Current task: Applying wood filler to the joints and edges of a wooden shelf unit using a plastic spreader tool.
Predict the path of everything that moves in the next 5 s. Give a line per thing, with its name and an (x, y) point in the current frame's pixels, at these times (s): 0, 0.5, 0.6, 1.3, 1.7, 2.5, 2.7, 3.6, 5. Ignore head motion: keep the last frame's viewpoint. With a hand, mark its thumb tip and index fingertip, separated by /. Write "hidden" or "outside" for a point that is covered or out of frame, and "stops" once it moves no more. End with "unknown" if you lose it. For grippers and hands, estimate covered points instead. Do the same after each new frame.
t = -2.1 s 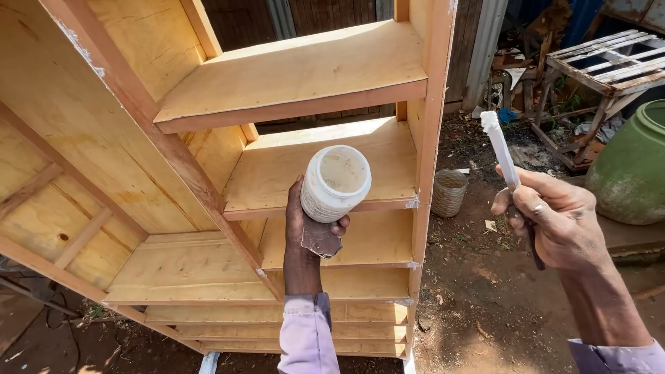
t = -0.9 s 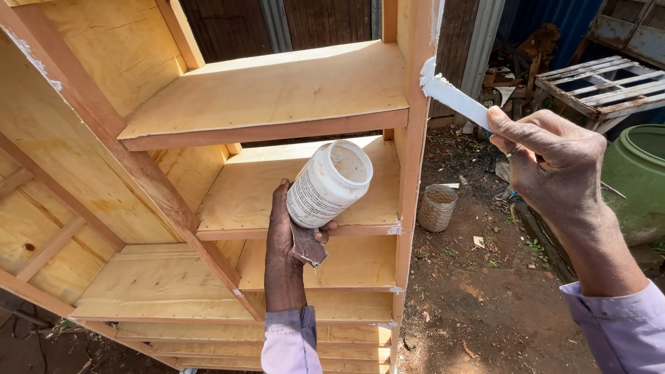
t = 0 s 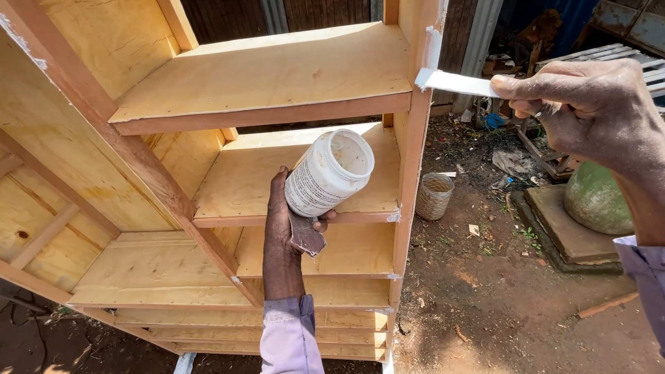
long flat spreader tool: (504, 89) (529, 43) (524, 44) (540, 76) (518, 49) (524, 58) (535, 51) (506, 98) (501, 146)
right hand: (540, 94)/(496, 89) (537, 49)/(526, 30) (551, 46)/(517, 37) (545, 82)/(537, 71) (545, 49)/(514, 40) (538, 56)/(519, 62) (567, 70)/(538, 43) (525, 98)/(497, 92) (508, 144)/(485, 145)

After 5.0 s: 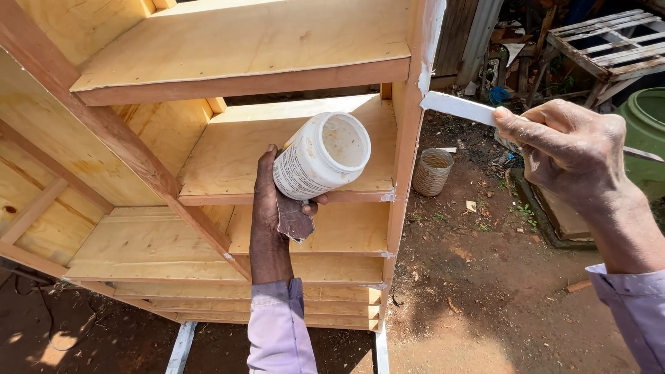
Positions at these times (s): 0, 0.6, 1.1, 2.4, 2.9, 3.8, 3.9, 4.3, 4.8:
long flat spreader tool: (511, 122) (494, 109) (505, 133) (493, 83) (485, 123) (492, 151) (513, 126) outside (541, 43)
right hand: (519, 119)/(494, 120) (542, 116)/(489, 105) (499, 137)/(498, 134) (503, 90)/(492, 74) (503, 122)/(474, 121) (507, 146)/(477, 140) (531, 129)/(507, 119) (580, 6)/outside (575, 42)/(535, 26)

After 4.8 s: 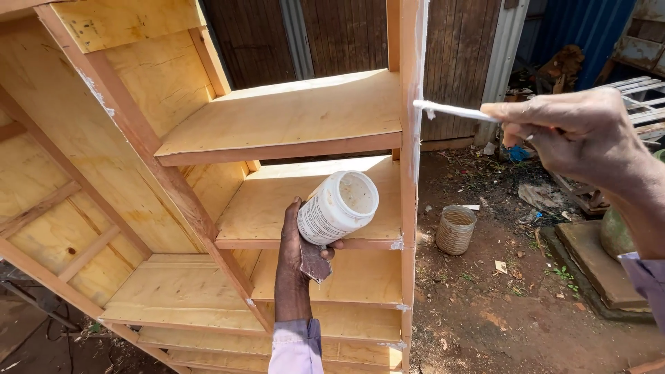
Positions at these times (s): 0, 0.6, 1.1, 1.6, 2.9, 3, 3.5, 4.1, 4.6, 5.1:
white plastic jar of wood filler: (338, 208) (340, 206) (345, 192) (347, 194) (378, 266) (378, 267) (384, 271) (387, 275) stops
long flat spreader tool: (499, 117) (489, 71) hidden hidden (451, 235) (455, 238) (454, 233) (463, 244) (455, 231) (461, 249)
piece of brown sandpaper: (315, 264) (316, 262) (322, 251) (322, 252) (390, 312) (391, 312) (394, 317) (394, 320) (393, 325) (389, 323)
left hand: (297, 200)/(327, 205) (298, 199)/(323, 200) (305, 187)/(326, 195) (303, 190)/(329, 192) (342, 270)/(357, 259) (342, 270)/(357, 259) (347, 271)/(359, 264) (348, 271)/(361, 265) (349, 272)/(359, 269) (347, 270)/(361, 261)
right hand: (525, 117)/(491, 106) (505, 68)/(484, 62) unknown

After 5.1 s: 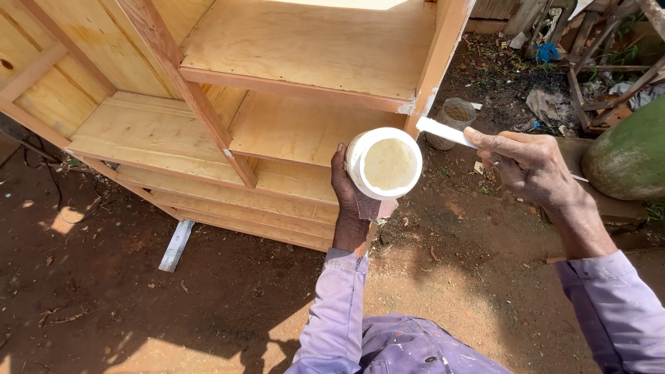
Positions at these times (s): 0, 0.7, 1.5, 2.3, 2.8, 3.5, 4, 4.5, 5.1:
white plastic jar of wood filler: (383, 163) (385, 159) (388, 158) (388, 163) (391, 162) (393, 163) (390, 167) (389, 166) (397, 164)
long flat spreader tool: (483, 143) (505, 125) (500, 123) (491, 109) (495, 133) (515, 121) (496, 123) (498, 129) (527, 86)
left hand: (341, 147)/(358, 140) (341, 145)/(359, 139) (343, 144)/(362, 139) (342, 145)/(368, 138) (343, 144)/(365, 139) (344, 144)/(372, 136) (343, 145)/(374, 135) (343, 145)/(376, 134) (348, 141)/(380, 133)
right hand: (488, 152)/(471, 133) (507, 127)/(498, 114) (500, 123)/(494, 110) (513, 123)/(488, 99) (503, 138)/(480, 121) (522, 117)/(504, 112) (509, 129)/(481, 114) (501, 135)/(488, 119) (531, 85)/(517, 76)

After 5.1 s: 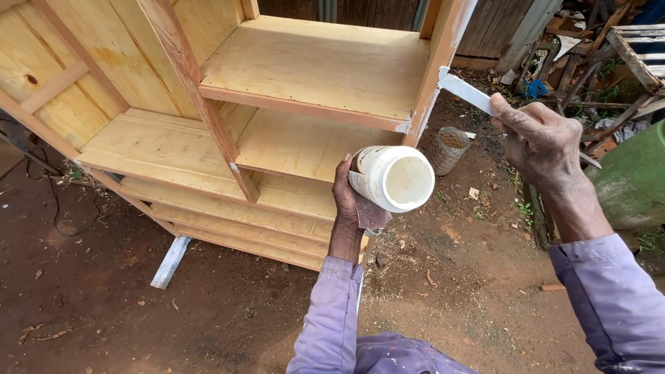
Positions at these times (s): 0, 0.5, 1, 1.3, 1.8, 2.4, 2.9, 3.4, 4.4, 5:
long flat spreader tool: (505, 112) (501, 104) (500, 122) (513, 117) (507, 90) (488, 88) (526, 94) (505, 77) (512, 106) (519, 87)
right hand: (509, 112)/(496, 102) (514, 104)/(490, 87) (502, 118)/(492, 110) (511, 115)/(512, 103) (510, 84)/(497, 92) (486, 81)/(479, 79) (513, 98)/(513, 90) (534, 88)/(497, 66) (507, 107)/(489, 94) (518, 88)/(501, 77)

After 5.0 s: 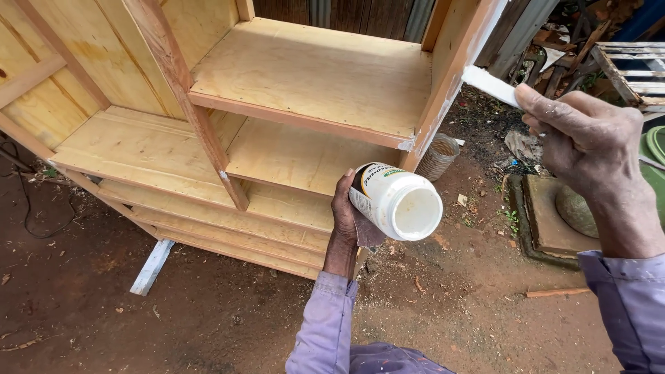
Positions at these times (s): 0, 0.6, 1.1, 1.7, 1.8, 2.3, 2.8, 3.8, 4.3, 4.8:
white plastic jar of wood filler: (396, 201) (397, 201) (396, 201) (401, 203) (400, 204) (399, 207) (341, 215) (346, 260) (331, 265) (345, 261)
long flat spreader tool: (535, 106) (540, 85) (498, 158) (506, 151) (529, 124) (493, 153) (455, 215) (449, 216) (463, 213) (457, 210)
piece of brown sandpaper: (369, 234) (369, 234) (369, 235) (371, 238) (371, 239) (369, 239) (340, 257) (337, 301) (327, 307) (338, 303)
left hand: (350, 170)/(387, 168) (350, 171)/(386, 169) (351, 170)/(384, 165) (354, 173)/(391, 171) (353, 173)/(387, 172) (354, 174)/(392, 171) (309, 201)/(335, 190) (313, 247)/(345, 239) (300, 257)/(326, 247) (311, 252)/(339, 242)
right hand: (532, 107)/(518, 95) (538, 88)/(529, 71) (497, 158)/(480, 143) (501, 153)/(488, 136) (524, 129)/(514, 107) (502, 154)/(480, 144) (444, 214)/(438, 207) (431, 216)/(437, 214) (445, 210)/(452, 211) (434, 205)/(444, 207)

